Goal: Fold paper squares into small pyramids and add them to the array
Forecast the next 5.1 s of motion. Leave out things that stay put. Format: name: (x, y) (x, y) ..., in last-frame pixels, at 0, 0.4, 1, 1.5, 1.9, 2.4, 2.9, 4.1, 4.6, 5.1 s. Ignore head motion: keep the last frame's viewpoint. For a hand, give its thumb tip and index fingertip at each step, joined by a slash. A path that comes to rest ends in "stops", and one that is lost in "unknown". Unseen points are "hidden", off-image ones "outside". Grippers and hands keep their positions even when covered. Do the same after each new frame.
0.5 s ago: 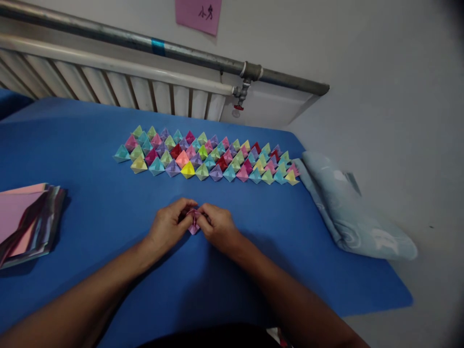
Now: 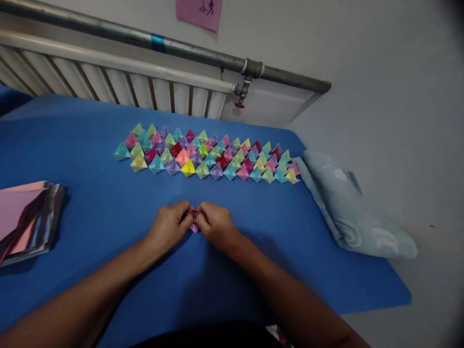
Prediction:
pink origami pyramid: (194, 221) (194, 221) (195, 215) (198, 205) (193, 220) (195, 213) (196, 217) (195, 230) (195, 213) (197, 218)
left hand: (192, 212)/(193, 219) (193, 211)/(192, 219) (195, 207)/(197, 206) (194, 204)/(190, 205) (194, 215)/(197, 207) (193, 208)/(194, 212) (195, 211)/(197, 210) (195, 208)/(192, 219) unknown
right hand: (198, 213)/(198, 220) (198, 212)/(196, 217) (200, 206)/(196, 209) (204, 207)/(202, 204) (202, 213)/(198, 209) (201, 211)/(197, 210) (201, 212)/(197, 217) (198, 211)/(200, 220) (198, 210)/(199, 215) (202, 211)/(199, 215)

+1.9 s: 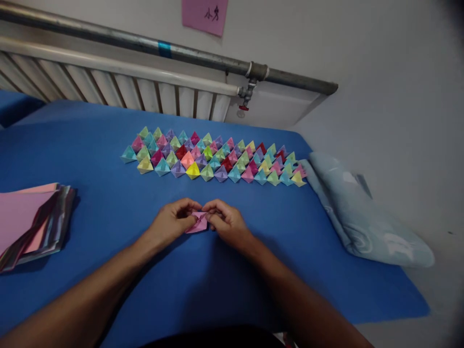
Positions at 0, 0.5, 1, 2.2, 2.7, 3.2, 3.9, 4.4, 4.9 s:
pink origami pyramid: (198, 222) (200, 215) (201, 220) (199, 233) (200, 215) stops
left hand: (199, 217)/(202, 210) (198, 210)/(199, 214) (200, 213)/(202, 212) (200, 210)/(197, 221) unknown
right hand: (207, 215)/(203, 212) (206, 213)/(201, 212) (206, 214)/(202, 219) (202, 213)/(205, 223) (203, 212)/(204, 217) (206, 214)/(204, 217) (202, 211)/(204, 219) (220, 207)/(217, 210) (210, 209)/(207, 210)

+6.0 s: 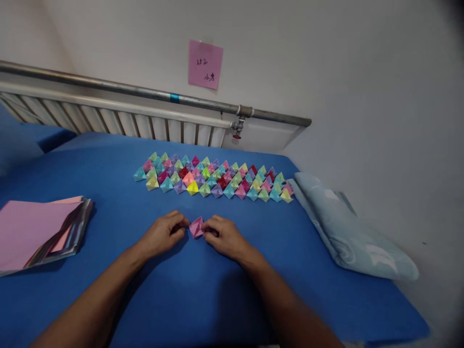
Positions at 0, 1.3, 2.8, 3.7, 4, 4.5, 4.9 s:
left hand: (183, 229)/(189, 229) (199, 220)/(207, 215) (199, 230)/(199, 228) (185, 225)/(192, 223) (196, 229)/(196, 228) (195, 232)/(193, 234) (194, 234)/(192, 234)
right hand: (207, 233)/(200, 234) (201, 239)/(200, 238) (212, 222)/(206, 219) (211, 228)/(206, 220) (205, 233)/(203, 226) (200, 233)/(194, 233) (201, 233)/(194, 234)

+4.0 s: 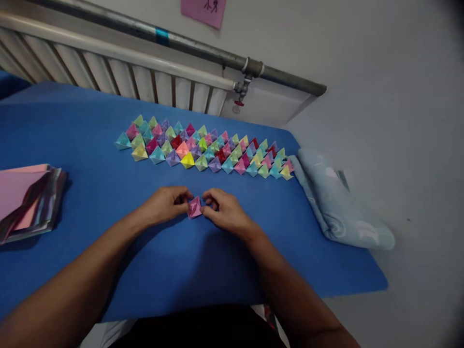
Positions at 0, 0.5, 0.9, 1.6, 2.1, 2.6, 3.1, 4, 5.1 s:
pink origami pyramid: (194, 207) (193, 209) (193, 208) (194, 208) (194, 209) (195, 208) (196, 209) (194, 210) (122, 154)
left hand: (194, 204)/(192, 203) (191, 207)/(190, 209) (191, 209)/(188, 209) (188, 206)/(189, 208) (187, 212)/(194, 217) (185, 212)/(192, 214) (186, 214)/(194, 218) (191, 228)/(193, 224) (119, 159)/(120, 154)
right hand: (203, 208)/(201, 201) (197, 208)/(191, 208) (198, 208)/(191, 209) (209, 206)/(204, 210) (208, 213)/(196, 214) (210, 213)/(196, 212) (212, 216)/(194, 217) (212, 194)/(206, 198) (210, 196)/(204, 201)

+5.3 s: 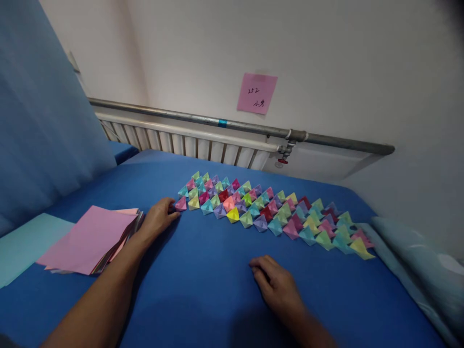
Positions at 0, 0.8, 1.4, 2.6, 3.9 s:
left hand: (177, 212)/(177, 203) (179, 205)/(179, 202) (179, 203)/(180, 200) (179, 203)/(179, 198) (212, 266)/(213, 263)
right hand: (256, 265)/(248, 269) (254, 266)/(246, 269) (255, 266)/(246, 269) (254, 268)/(245, 269) (274, 316)/(264, 301)

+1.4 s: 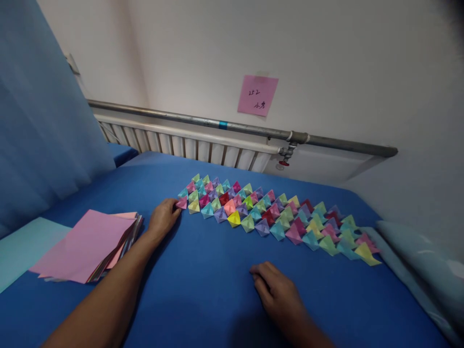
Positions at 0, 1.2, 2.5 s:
pink origami pyramid: (182, 203) (182, 203) (183, 214)
left hand: (179, 207)/(180, 203) (179, 206)/(179, 201) (213, 273)/(214, 269)
right hand: (257, 273)/(248, 275) (256, 275)/(247, 276) (279, 327)/(268, 311)

